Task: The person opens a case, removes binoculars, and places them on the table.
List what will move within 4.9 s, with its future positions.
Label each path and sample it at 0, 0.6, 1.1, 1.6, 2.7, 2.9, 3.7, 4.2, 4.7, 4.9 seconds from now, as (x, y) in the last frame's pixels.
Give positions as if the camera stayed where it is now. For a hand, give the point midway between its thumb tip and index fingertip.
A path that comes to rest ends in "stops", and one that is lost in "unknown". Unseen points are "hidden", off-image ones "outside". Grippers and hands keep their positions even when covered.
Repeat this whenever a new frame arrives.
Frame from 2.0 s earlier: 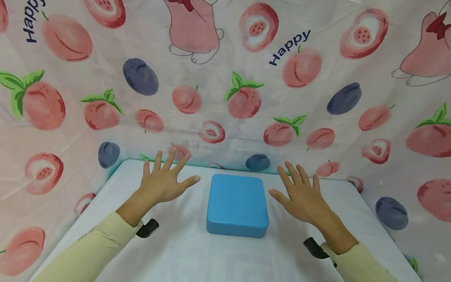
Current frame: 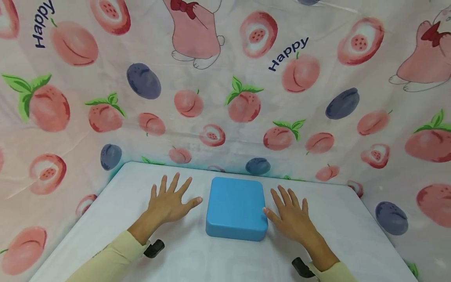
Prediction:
left hand: (197, 188) (199, 190) (200, 192) (207, 195) (213, 202) (213, 202) stops

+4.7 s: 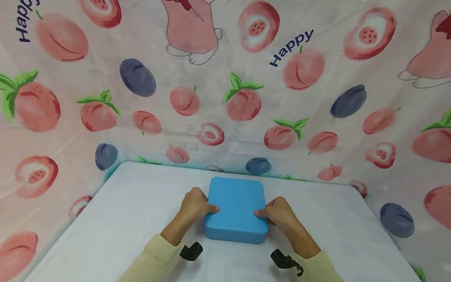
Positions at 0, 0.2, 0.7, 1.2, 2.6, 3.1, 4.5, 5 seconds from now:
blue square case lid: (236, 203) (236, 202) (236, 198) (232, 194) (204, 187) (195, 188) (176, 187) (171, 188)
left hand: (214, 206) (214, 206) (214, 199) (209, 193) (180, 187) (171, 188) (152, 187) (146, 188)
right hand: (262, 211) (262, 211) (261, 203) (259, 201) (234, 194) (224, 194) (207, 193) (202, 195)

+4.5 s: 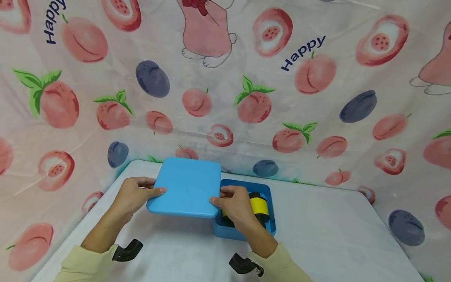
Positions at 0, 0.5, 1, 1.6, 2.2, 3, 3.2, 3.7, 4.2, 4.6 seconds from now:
blue square case lid: (187, 186) (182, 187) (175, 189) (172, 191) (167, 194) (166, 198) (165, 199) (164, 202) (162, 204) (161, 205)
left hand: (163, 185) (157, 186) (151, 187) (147, 189) (143, 192) (142, 196) (141, 197) (140, 199) (139, 202) (139, 203)
right hand: (216, 193) (211, 194) (205, 197) (201, 199) (196, 203) (194, 207) (192, 209) (190, 212) (189, 213) (188, 215)

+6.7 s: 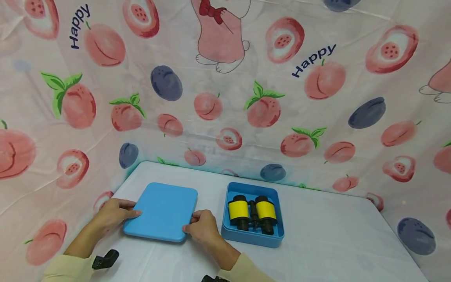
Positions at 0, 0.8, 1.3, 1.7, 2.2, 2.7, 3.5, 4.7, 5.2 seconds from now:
left hand: (141, 207) (138, 208) (158, 202) (184, 198) (210, 195) (219, 201) (230, 211) stops
right hand: (189, 221) (188, 222) (202, 217) (220, 214) (240, 209) (250, 204) (250, 212) stops

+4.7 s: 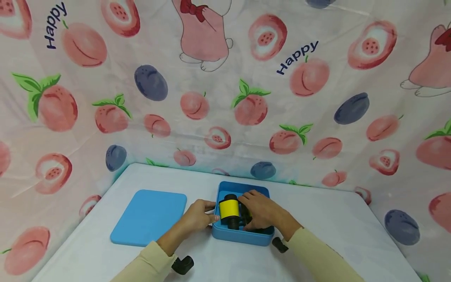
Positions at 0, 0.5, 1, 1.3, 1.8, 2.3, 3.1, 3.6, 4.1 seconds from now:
yellow and black binoculars: (242, 211) (243, 211) (244, 207) (246, 204) (251, 199) (262, 197) (278, 198) (285, 198) (291, 200)
right hand: (240, 213) (241, 212) (241, 209) (243, 206) (248, 201) (259, 199) (275, 199) (282, 200) (289, 202)

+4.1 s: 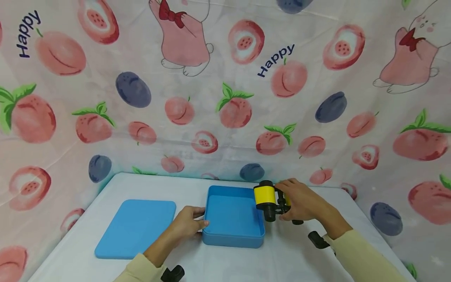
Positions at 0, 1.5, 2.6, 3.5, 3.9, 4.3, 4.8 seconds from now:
yellow and black binoculars: (279, 200) (292, 214) (301, 217) (301, 216) stops
right hand: (277, 202) (289, 218) (298, 220) (300, 217) stops

